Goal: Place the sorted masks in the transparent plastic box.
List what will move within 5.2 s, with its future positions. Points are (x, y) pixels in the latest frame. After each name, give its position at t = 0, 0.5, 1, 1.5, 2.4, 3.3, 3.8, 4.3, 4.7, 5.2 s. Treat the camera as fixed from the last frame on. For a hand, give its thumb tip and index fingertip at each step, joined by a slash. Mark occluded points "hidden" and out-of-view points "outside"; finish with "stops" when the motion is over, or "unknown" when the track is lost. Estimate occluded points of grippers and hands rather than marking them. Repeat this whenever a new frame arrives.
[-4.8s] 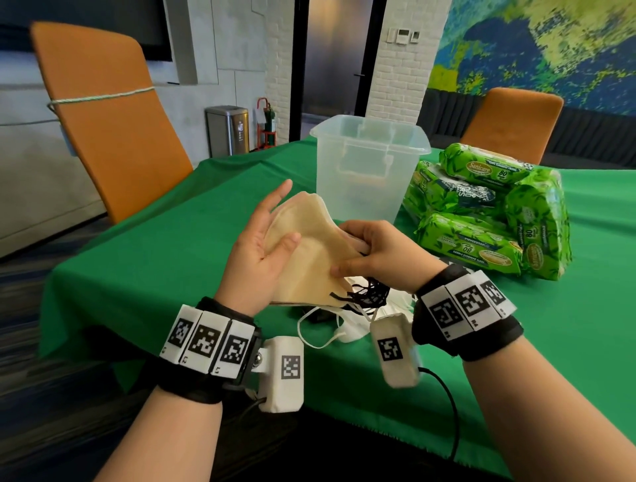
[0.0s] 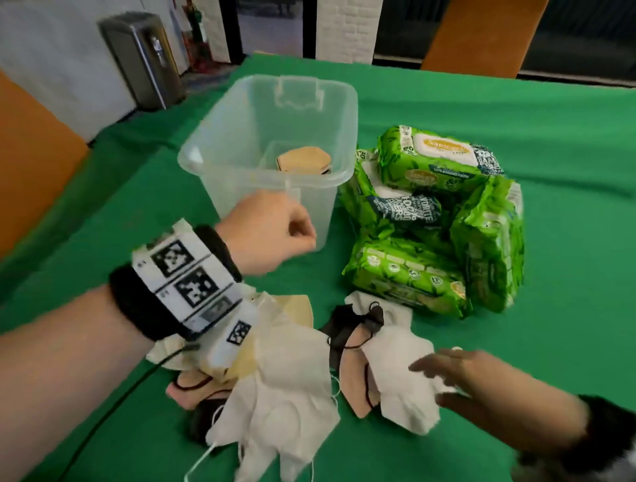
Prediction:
bunch of white masks: (399, 370) (409, 343) (385, 301) (318, 290) (259, 284) (221, 283) (156, 265) (142, 291) (172, 289) (188, 288)
pink mask with black loops: (356, 373) (364, 348) (327, 271) (252, 263) hidden (147, 250) (97, 241) (84, 251) (106, 250) (119, 260)
black mask: (346, 323) (346, 323) (322, 295) (230, 363) (229, 416) (196, 406) (169, 345) (89, 423) (127, 426) (125, 440)

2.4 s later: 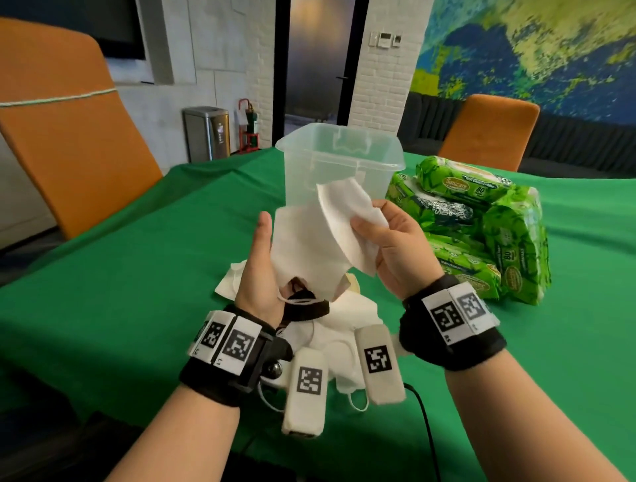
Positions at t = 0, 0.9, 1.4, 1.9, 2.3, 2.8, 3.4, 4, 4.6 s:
bunch of white masks: (323, 237) (298, 223) (246, 208) (237, 218) (252, 230) (272, 222) (282, 240) (288, 256) (309, 269)
pink mask with black loops: hidden (236, 203) (192, 199) (197, 189) (208, 196) (220, 199) (255, 207) (266, 210) (257, 236)
black mask: (303, 306) (272, 294) (246, 255) (193, 264) (215, 285) (227, 269) (268, 288) (246, 304) (234, 296)
left hand: (273, 214)/(318, 224) (246, 240)/(258, 223) (206, 233)/(199, 202) (220, 220)/(204, 192) (211, 217)/(206, 224) (184, 192)/(243, 197) (258, 254)/(267, 234) (263, 255)/(245, 208) (234, 241)/(241, 211)
right hand: (347, 223)/(360, 214) (311, 203)/(324, 180) (252, 186)/(251, 170) (209, 283)/(217, 229) (230, 214)/(251, 219) (272, 205)/(266, 187) (267, 224)/(280, 209) (269, 237)/(271, 225) (299, 241)/(298, 235)

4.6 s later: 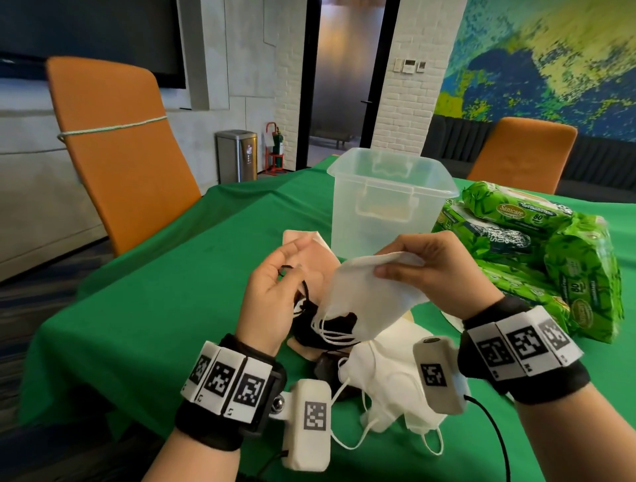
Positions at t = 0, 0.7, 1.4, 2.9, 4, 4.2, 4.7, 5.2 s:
bunch of white masks: (366, 296) (342, 307) (364, 294) (357, 306) (350, 288) (350, 289) (344, 292) (341, 304)
pink mask with black loops: (310, 260) (331, 257) (330, 258) (332, 290) hidden hidden hidden (338, 258)
black mask: (323, 328) (336, 336) (343, 355) stops
left hand: (306, 268)/(316, 240) (339, 282)/(341, 249) (318, 264)/(333, 253) (342, 275)/(348, 247) (330, 279)/(357, 276) (346, 281)/(356, 267) (336, 279)/(327, 245) (336, 281)/(334, 267)
right hand: (372, 271)/(375, 266) (345, 282)/(338, 276) (368, 268)/(358, 267) (357, 289)/(378, 278) (366, 279)/(373, 259) (366, 282)/(370, 258) (353, 267)/(352, 256) (353, 272)/(355, 264)

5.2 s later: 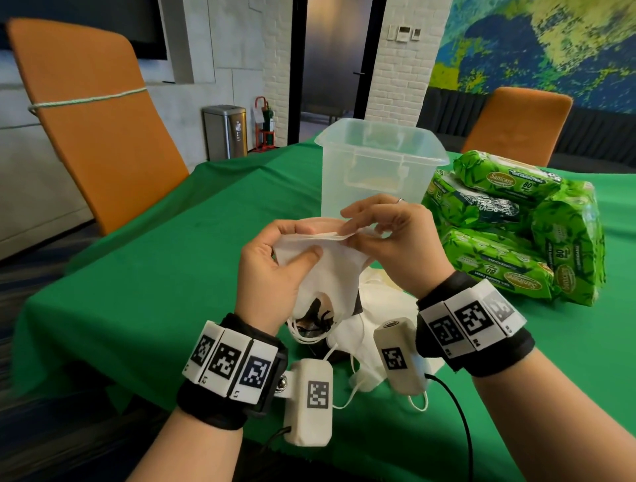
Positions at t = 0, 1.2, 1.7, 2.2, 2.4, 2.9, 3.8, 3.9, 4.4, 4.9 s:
bunch of white masks: (326, 270) (321, 261) (322, 265) (330, 268) (331, 267) (319, 269) (258, 249) (260, 250) (259, 233) (246, 222)
black mask: (320, 314) (320, 314) (320, 314) (320, 314) (320, 314) (320, 314) (322, 292) (325, 291) (324, 241) (308, 233)
pale yellow and white masks: hidden hidden hidden hidden hidden hidden (309, 262) (312, 262) (310, 256) (307, 249)
left hand: (322, 248)/(318, 232) (311, 243)/(301, 220) (310, 243)/(308, 231) (317, 239)/(315, 220) (315, 245)/(317, 226) (311, 254)/(314, 236) (249, 253)/(253, 233) (251, 253)/(255, 232) (254, 237)/(257, 213) (248, 234)/(243, 200)
right hand: (338, 239)/(339, 230) (342, 241)/(345, 226) (342, 234)/(346, 234) (338, 235)/(343, 206) (337, 232)/(335, 198) (326, 246)/(329, 239) (318, 265)/(332, 267) (323, 263)/(336, 262) (319, 213)/(324, 207) (318, 203)/(318, 198)

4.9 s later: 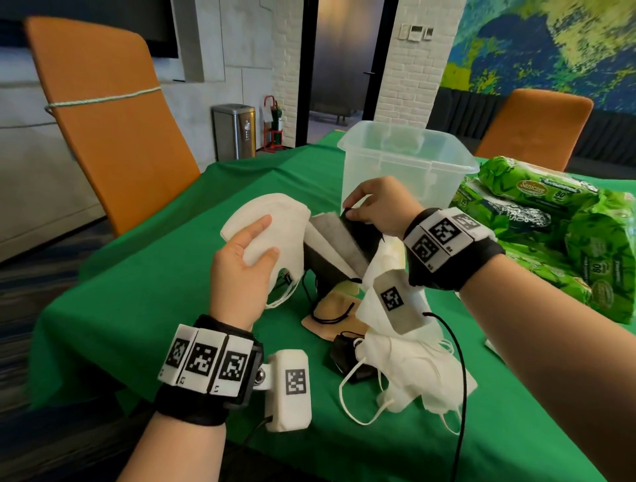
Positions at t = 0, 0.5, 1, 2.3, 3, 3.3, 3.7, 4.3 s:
bunch of white masks: (273, 234) (285, 226) (293, 206) (279, 220) (262, 220) (247, 226) (247, 226) (252, 223)
black mask: (340, 246) (365, 212) (376, 234) (357, 257) (328, 221) (308, 220) (308, 219) (333, 255)
beige mask with black loops: (383, 260) (379, 263) (390, 282) (388, 200) (357, 239) (335, 238) (331, 230) (354, 248)
pale yellow and white masks: (332, 261) (332, 253) (328, 198) (311, 202) (298, 202) (281, 201) (281, 200) (294, 205)
left hand: (274, 245)/(271, 211) (302, 209)/(304, 206) (339, 241)/(320, 198) (342, 230)/(328, 226) (326, 251)/(316, 223) (313, 245)/(301, 220) (325, 261)/(305, 226) (313, 263)/(290, 215)
right hand: (345, 212)/(345, 207) (377, 185)/(379, 180) (373, 218)/(372, 218) (424, 96)/(436, 84) (398, 173)/(397, 169) (348, 284)/(339, 256) (356, 245)/(352, 245) (348, 223)/(333, 224)

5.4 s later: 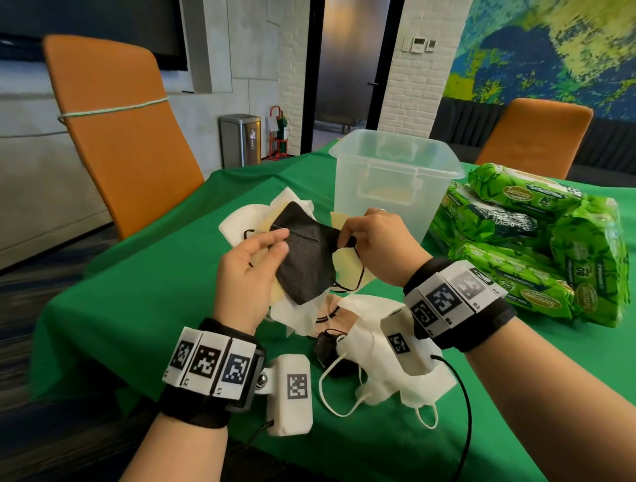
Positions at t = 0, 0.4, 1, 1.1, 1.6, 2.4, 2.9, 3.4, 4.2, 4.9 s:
bunch of white masks: (243, 225) (251, 226) (259, 223) (256, 222) (247, 220) (269, 225) (264, 237) (276, 270) (295, 279) (276, 272)
black mask: (306, 253) (306, 261) (302, 223) (300, 221) (293, 221) (305, 232) (321, 253) (327, 313) (321, 321) (321, 326)
beige mask with black loops: (350, 263) (324, 234) (319, 269) (313, 268) (309, 269) (323, 282) (328, 302) (342, 358) (341, 364) (343, 359)
pale yellow and white masks: (279, 211) (288, 214) (297, 214) (292, 212) (286, 212) (292, 242) (311, 239) (315, 290) (314, 303) (303, 320)
left hand: (281, 239)/(289, 229) (297, 243)/(299, 235) (297, 257)/(300, 240) (295, 253)/(294, 235) (286, 250)/(286, 232) (305, 262)/(305, 234) (295, 263)/(304, 249) (315, 314)/(307, 273) (328, 318)/(313, 277) (304, 294)/(317, 282)
right hand: (364, 235)/(336, 237) (333, 232)/(315, 212) (313, 256)/(321, 232) (312, 263)/(326, 252) (349, 229)/(339, 213) (316, 253)/(320, 229) (325, 259)/(335, 255) (339, 319)/(344, 315) (325, 325)/(322, 318) (335, 322)/(332, 314)

